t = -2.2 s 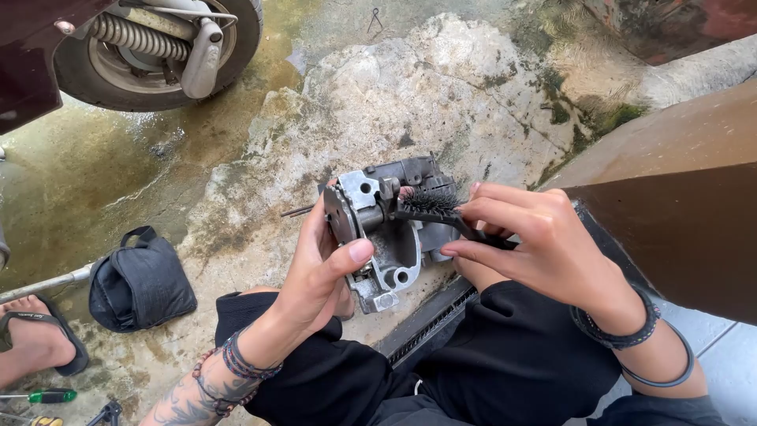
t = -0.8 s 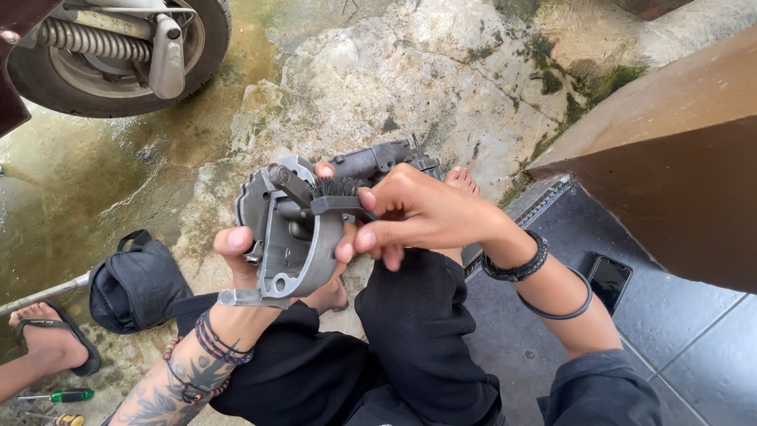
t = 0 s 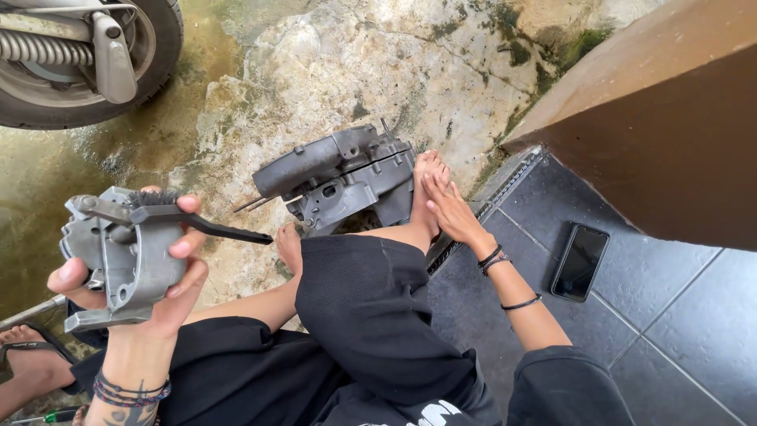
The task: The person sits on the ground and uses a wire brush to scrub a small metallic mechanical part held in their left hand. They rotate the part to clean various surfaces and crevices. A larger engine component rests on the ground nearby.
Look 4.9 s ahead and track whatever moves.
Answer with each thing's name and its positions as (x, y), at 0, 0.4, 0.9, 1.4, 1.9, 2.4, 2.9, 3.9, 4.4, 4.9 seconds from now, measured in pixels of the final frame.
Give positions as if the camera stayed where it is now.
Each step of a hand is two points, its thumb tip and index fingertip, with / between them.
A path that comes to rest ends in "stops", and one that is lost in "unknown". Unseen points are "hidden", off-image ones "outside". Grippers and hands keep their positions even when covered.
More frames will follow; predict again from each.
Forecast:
small gray metal housing: (122, 257) (112, 261) (111, 284) (100, 303) (251, 280) (261, 317) (275, 325) (274, 260) (273, 258) (260, 281)
black wire brush: (199, 220) (185, 226) (183, 249) (165, 267) (254, 289) (321, 305) (338, 294) (334, 275) (331, 281) (330, 290)
left hand: (75, 261)/(152, 194) (68, 264)/(139, 207) (67, 293)/(141, 225) (53, 317)/(123, 244) (228, 285)/(278, 243) (237, 322)/(302, 268) (256, 328)/(311, 281) (263, 257)/(279, 210) (271, 256)/(269, 206) (216, 269)/(265, 227)
right hand: (426, 203)/(424, 177) (464, 221)/(457, 199) (612, 198)/(569, 189) unknown

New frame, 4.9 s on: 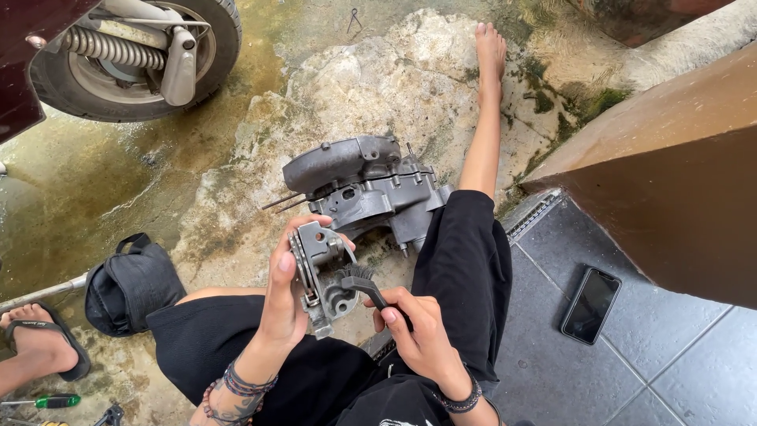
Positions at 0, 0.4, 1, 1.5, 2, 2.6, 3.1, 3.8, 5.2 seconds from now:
small gray metal housing: (324, 275) (327, 289) (315, 291) (314, 297) (315, 287) (314, 288) (300, 286) (326, 277) (453, 347)
black wire brush: (375, 293) (376, 299) (375, 314) (375, 299) (371, 318) (367, 326) (361, 287) (397, 274) (536, 363)
left hand: (296, 256)/(328, 228) (314, 272)/(334, 237) (302, 280)/(317, 233) (292, 266)/(323, 247) (297, 254)/(331, 242) (297, 253)/(329, 244) (277, 249)/(318, 235) (294, 246)/(326, 226) (425, 320)/(442, 295)
right hand: (387, 308)/(368, 303) (386, 313)/(365, 314) (391, 319)/(373, 339) (383, 307)/(386, 332) (381, 321)/(386, 348) (380, 327)/(387, 350) (375, 290)/(390, 320) (408, 282)/(402, 303) (534, 385)/(525, 368)

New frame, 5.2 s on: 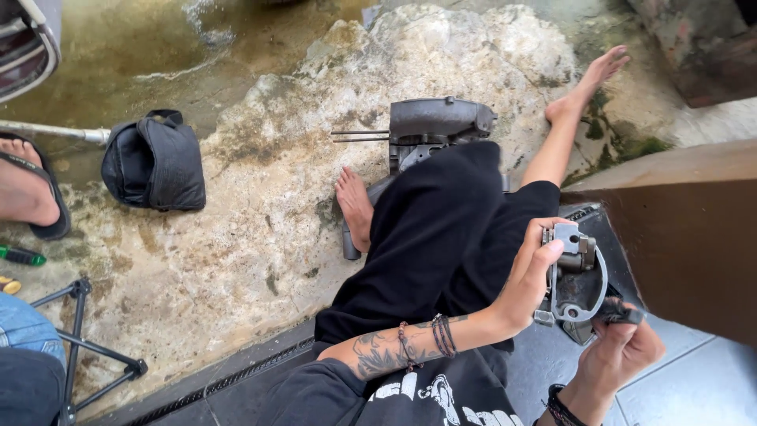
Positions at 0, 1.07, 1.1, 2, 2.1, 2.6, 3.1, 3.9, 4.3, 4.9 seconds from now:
small gray metal housing: (572, 275) (530, 347) (530, 345) (517, 308) (521, 307) (513, 275) (468, 244) (477, 260) (465, 251) (469, 256)
black wire brush: (622, 315) (582, 387) (583, 388) (573, 300) (573, 292) (548, 306) (512, 246) (508, 284) (504, 260) (499, 288)
left hand: (555, 244)/(570, 229) (516, 308)/(544, 299) (515, 308)/(542, 297) (508, 270)/(532, 271) (513, 272)/(535, 275) (503, 243)/(523, 242) (454, 210)/(473, 208) (462, 230)/(485, 228) (448, 222)/(473, 218) (452, 225)/(477, 223)
right hand: (629, 327)/(595, 323) (598, 417)/(570, 404) (597, 415)/(568, 402) (591, 309)/(568, 320) (589, 301)/(567, 311) (558, 304)/(556, 305) (519, 252)/(519, 250) (516, 282)/(517, 284) (509, 265)/(513, 271) (501, 288)/(507, 285)

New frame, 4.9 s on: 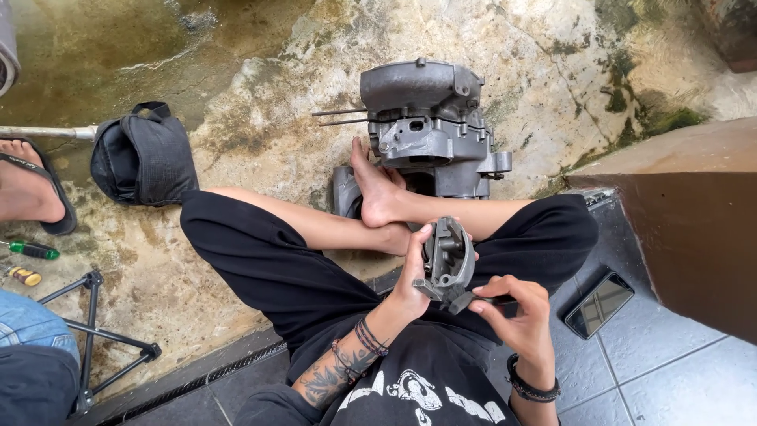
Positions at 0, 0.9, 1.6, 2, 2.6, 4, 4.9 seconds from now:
small gray metal housing: (447, 259) (458, 267) (459, 279) (466, 298) (463, 289) (477, 310) (469, 267)
black wire brush: (473, 297) (493, 294) (500, 290) (509, 303) (506, 293) (518, 290) (522, 318)
left hand: (428, 226)/(458, 222) (448, 242)/(467, 234) (450, 251)/(471, 245) (458, 268)/(479, 262) (453, 257)/(477, 255) (470, 278)/(492, 276) (463, 224)/(499, 227)
right hand: (475, 298)/(483, 294) (501, 295)/(503, 299) (506, 294)/(508, 296) (515, 308)/(516, 309) (512, 297)/(513, 298) (526, 303)/(520, 300) (535, 324)/(536, 316)

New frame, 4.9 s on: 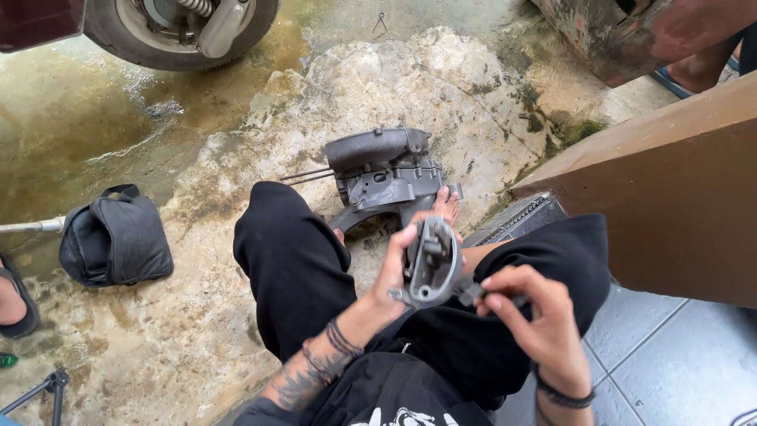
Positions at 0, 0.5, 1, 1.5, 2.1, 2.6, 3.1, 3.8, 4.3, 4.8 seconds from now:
small gray metal housing: (429, 262) (418, 136) (395, 85) (421, 93) (431, 102) (428, 96) (451, 120) (518, 141) (523, 144) (511, 141)
black wire brush: (479, 291) (503, 124) (478, 95) (488, 114) (497, 125) (490, 102) (486, 113) (551, 100) (555, 102) (545, 116)
left hand: (417, 225)/(446, 223) (400, 89)/(448, 89) (367, 41)/(421, 39) (392, 55)/(434, 47) (414, 68)/(443, 66) (411, 64)/(439, 64) (424, 91)/(446, 84) (413, 237)/(441, 232) (399, 244)/(407, 245) (405, 221)/(430, 205)
right hand: (491, 293)/(489, 286) (467, 182)/(497, 132) (442, 146)/(469, 105) (460, 162)/(485, 117) (471, 175)/(495, 128) (473, 133)/(484, 101) (456, 106)/(454, 95) (532, 114)/(524, 112) (536, 119)/(530, 114) (523, 119)/(522, 111)

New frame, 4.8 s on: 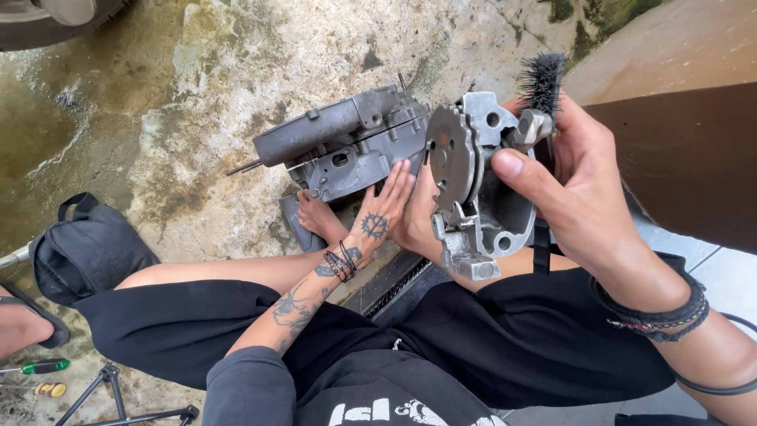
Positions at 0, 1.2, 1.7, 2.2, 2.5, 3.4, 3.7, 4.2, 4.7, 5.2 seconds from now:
small gray metal housing: (485, 183) (366, 165) (321, 129) (294, 154) (293, 164) (309, 178) (312, 178) (317, 179) (317, 194) (316, 210)
black wire brush: (543, 136) (435, 107) (407, 116) (404, 163) (414, 163) (427, 155) (427, 171) (439, 157) (436, 170) (511, 167)
left hand: (387, 199)/(413, 178) (315, 141)/(348, 82) (261, 113)/(282, 76) (248, 147)/(298, 79) (259, 166)/(306, 88) (298, 186)/(325, 105) (300, 186)/(326, 105) (303, 186)/(335, 105) (286, 193)/(336, 105) (191, 155)/(362, 89)
right hand: (500, 152)/(505, 117) (369, 155)/(400, 112) (421, 93)/(400, 119) (369, 206)/(408, 143) (386, 232)/(416, 156) (407, 228)/(432, 148) (410, 255)/(427, 162) (413, 250)/(438, 149) (404, 260)/(434, 166) (566, 168)/(574, 130)

